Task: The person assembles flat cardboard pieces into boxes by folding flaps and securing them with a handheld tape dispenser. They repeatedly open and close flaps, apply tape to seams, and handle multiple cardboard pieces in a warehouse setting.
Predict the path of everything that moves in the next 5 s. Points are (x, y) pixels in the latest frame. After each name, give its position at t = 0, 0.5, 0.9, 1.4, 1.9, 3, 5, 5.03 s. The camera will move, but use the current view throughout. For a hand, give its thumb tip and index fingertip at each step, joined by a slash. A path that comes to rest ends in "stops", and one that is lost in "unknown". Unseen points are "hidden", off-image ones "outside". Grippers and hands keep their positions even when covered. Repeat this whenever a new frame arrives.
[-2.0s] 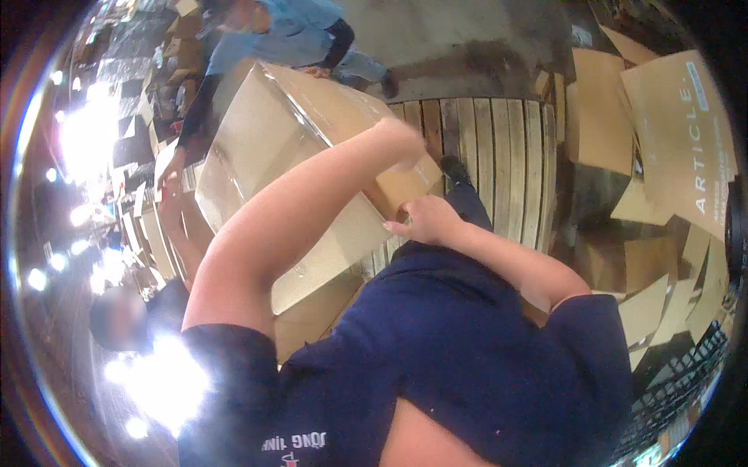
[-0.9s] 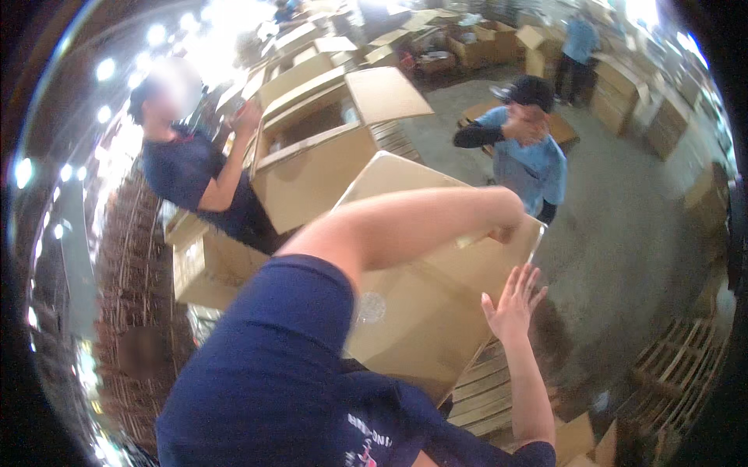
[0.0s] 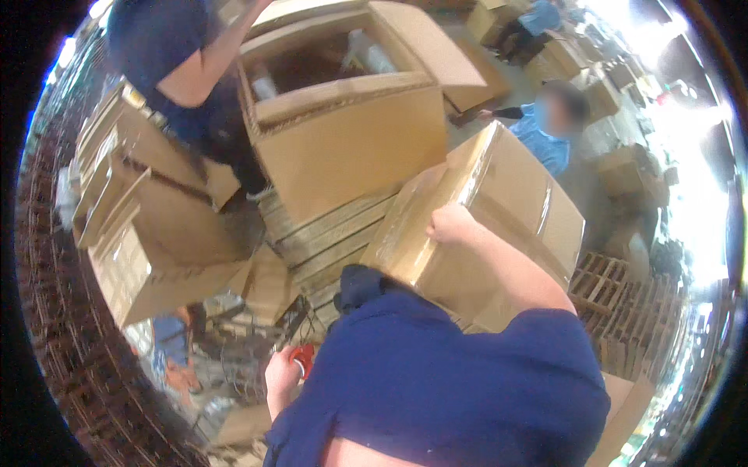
orange tape dispenser: (302, 358) (228, 231) (225, 194) (247, 192) (209, 175) (445, 148) (316, 79) (322, 77)
taped-shut cardboard box: (485, 228) (478, 15) stops
open cardboard box with dark wooden furniture: (345, 111) (345, 111) (345, 111) (330, 87) (342, 70) (390, 101) (406, 108) (403, 104)
left hand: (299, 359)/(297, 346) (220, 236)/(227, 215) (223, 192)/(231, 180) (246, 194)/(246, 184) (204, 182)/(199, 172) (312, 109)/(287, 100) (282, 111)/(281, 112) (290, 115)/(284, 112)
right hand: (430, 231)/(441, 230) (350, 212)/(354, 212) (322, 187)/(329, 190) (334, 125)/(326, 110) (264, 127)/(264, 121) (436, 150)/(438, 135) (320, 82)/(322, 74) (329, 82)/(330, 75)

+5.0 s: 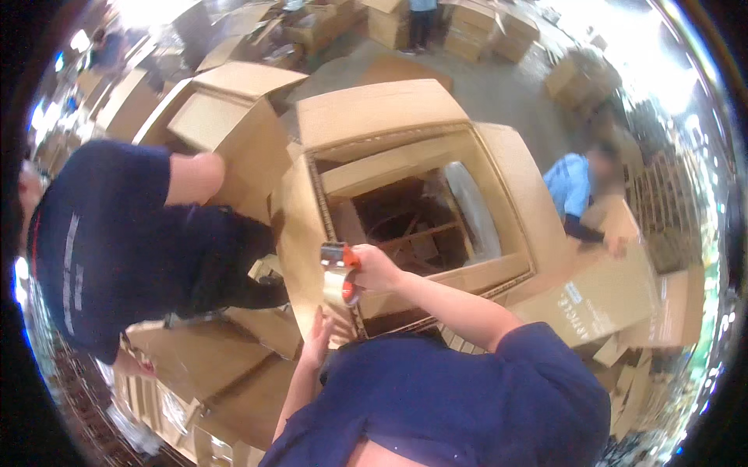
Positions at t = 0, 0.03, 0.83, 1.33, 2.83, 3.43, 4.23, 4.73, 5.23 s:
orange tape dispenser: (340, 273) (349, 271) (517, 240) (515, 237) (523, 249) (522, 246) (524, 240) (526, 254) (536, 257)
open cardboard box with dark wooden furniture: (415, 216) (409, 213) (427, 219) (421, 223) (442, 233) (438, 250) (444, 253) (438, 244) (442, 240)
left hand: (330, 316)/(318, 306) (341, 315)/(320, 304) (368, 299)/(335, 308) (375, 294)/(343, 304) (549, 395)/(581, 375) (566, 418)/(597, 392) (646, 386)/(653, 364) (477, 400)/(471, 408) (460, 351)/(445, 351)
right hand: (346, 274)/(340, 264) (360, 273)/(353, 263) (515, 241)/(514, 222) (519, 238)/(532, 212) (524, 249)/(528, 224) (524, 251)/(530, 225) (525, 243)/(533, 224) (528, 253)/(539, 231) (539, 258)/(547, 230)

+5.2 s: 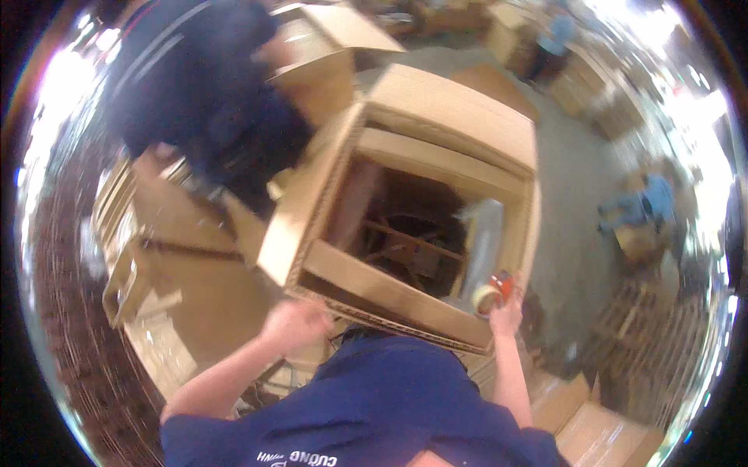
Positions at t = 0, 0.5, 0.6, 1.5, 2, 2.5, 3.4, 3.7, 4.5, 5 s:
orange tape dispenser: (493, 293) (558, 300) (580, 302) (597, 315) (550, 350) (573, 325) (286, 423) (203, 373) (136, 278) (132, 129)
open cardboard box with dark wooden furniture: (409, 222) (445, 234) (472, 236) (555, 252) (577, 219) stops
flat cardboard sheet: hidden hidden hidden hidden hidden hidden (60, 197) (60, 197) (136, 86) (231, 31)
pair of small white packets: hidden hidden hidden hidden hidden hidden hidden hidden (219, 67) (302, 40)
left hand: (330, 325)/(320, 316) (357, 264)/(354, 253) (386, 277)/(384, 262) (556, 208)/(557, 200) (516, 252)/(503, 251) (411, 381)/(397, 375) (317, 388)/(337, 365) (248, 361)/(245, 347) (164, 293)/(161, 285) (158, 163)/(176, 157)
right hand: (496, 297)/(522, 270) (527, 297)/(552, 266) (541, 299)/(564, 268) (594, 318)/(600, 314) (549, 357)/(552, 351) (561, 325)/(564, 319) (315, 362)/(293, 345) (223, 320)/(214, 309) (271, 73)/(274, 77) (377, 57)/(384, 58)

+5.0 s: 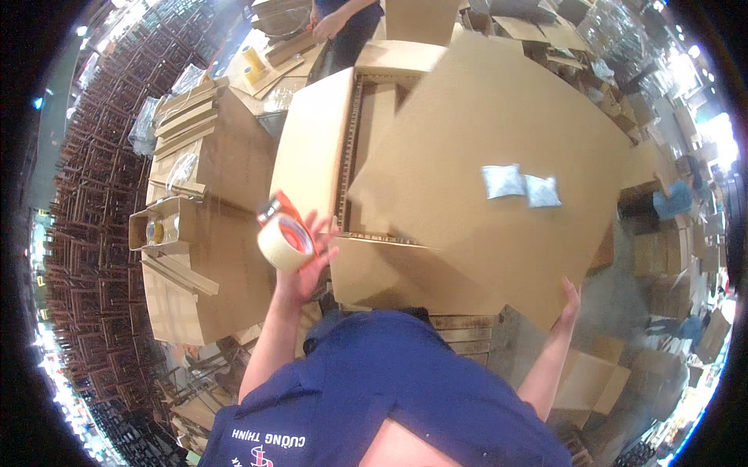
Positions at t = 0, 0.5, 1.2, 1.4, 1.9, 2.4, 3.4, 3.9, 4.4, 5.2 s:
orange tape dispenser: (285, 233) (306, 238) (176, 280) (222, 240) (365, 255) (387, 266) (419, 280) stops
open cardboard box with cardboard inserts: (392, 204) (392, 204) (392, 204) (392, 204) (392, 204) (392, 204) (392, 204) (435, 236) (414, 235) (419, 244)
flat cardboard sheet: (491, 181) (385, 194) (256, 196) (346, 196) (438, 198) (481, 198) (457, 239) (445, 240) (423, 242) (428, 249)
pair of small white packets: (521, 186) (397, 220) (383, 320) (421, 331) (476, 354) (610, 398) hidden hidden hidden hidden
left hand: (295, 235)/(314, 214) (306, 249)/(313, 230) (219, 229)/(220, 225) (248, 206)/(245, 199) (382, 228)/(369, 213) (456, 226)/(443, 210) (389, 236)/(381, 217) (381, 246)/(369, 214) (402, 249)/(393, 216) (402, 247)/(392, 217)
right hand: (563, 277)/(564, 262) (388, 215)/(398, 179) (383, 313)/(376, 307) (415, 321)/(415, 315) (469, 347)/(467, 342) (600, 402)/(594, 400) (485, 243)/(497, 215) (481, 251)/(489, 223) (488, 248)/(493, 221) (492, 257)/(498, 230)

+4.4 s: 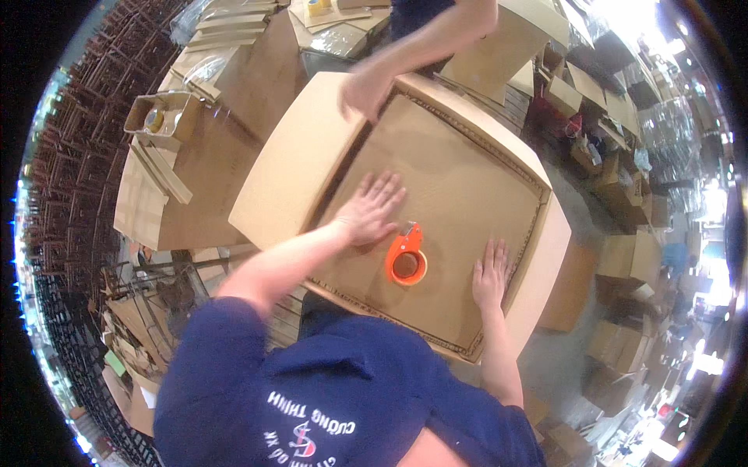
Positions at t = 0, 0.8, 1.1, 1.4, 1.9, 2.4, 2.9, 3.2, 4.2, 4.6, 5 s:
orange tape dispenser: (407, 258) (407, 258) (407, 258) (391, 262) (350, 259) (318, 255) (318, 255) (328, 268) (388, 314) (403, 404) (403, 404)
flat cardboard sheet: (427, 222) (431, 232) (417, 227) (405, 287) stops
bunch of cardboard edge strips: hidden hidden hidden hidden (260, 5) (260, 5) (260, 5) (260, 5) (449, 182) (458, 227) (470, 232)
left hand: (399, 222)/(404, 185) (398, 221)/(401, 188) (390, 223)/(387, 191) (383, 261)/(380, 247) (353, 265)/(356, 244) (223, 162)/(224, 164) (209, 158)/(194, 162) (338, 276)/(326, 261) (332, 164)/(346, 103) (391, 242)/(400, 198) (443, 222)/(450, 207)
right hand: (480, 261)/(496, 238) (480, 272)/(497, 249) (473, 264)/(488, 240) (474, 266)/(490, 242) (424, 243)/(427, 236) (408, 263)/(410, 255) (388, 250)/(394, 241) (413, 268)/(421, 259) (391, 307)/(414, 298) (476, 331)/(483, 326) (472, 332)/(479, 326)

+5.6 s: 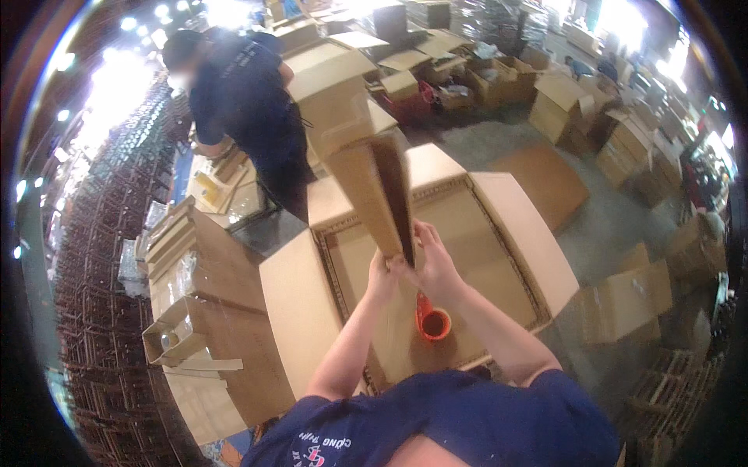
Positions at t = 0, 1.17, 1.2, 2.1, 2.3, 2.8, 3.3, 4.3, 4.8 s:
bunch of cardboard edge strips: (380, 198) (546, 267) stops
single cardboard edge strip: hidden (490, 282) (483, 284) (513, 286) (513, 291) (520, 294) (517, 296) (520, 299) (532, 308)
left hand: (404, 251)/(401, 237) (505, 309)/(472, 292) (500, 306)/(468, 292) (512, 308)/(495, 296) (527, 308)/(502, 299) (539, 311)/(513, 295) (534, 309)/(508, 293) (519, 371)/(515, 376) (541, 362)/(535, 358)
right hand: (400, 254)/(411, 215) (489, 269)/(483, 261) (487, 267)/(481, 256) (500, 265)/(497, 233) (499, 272)/(495, 242) (509, 272)/(504, 244) (504, 270)/(499, 241) (547, 375)/(539, 372) (551, 377)/(548, 358)

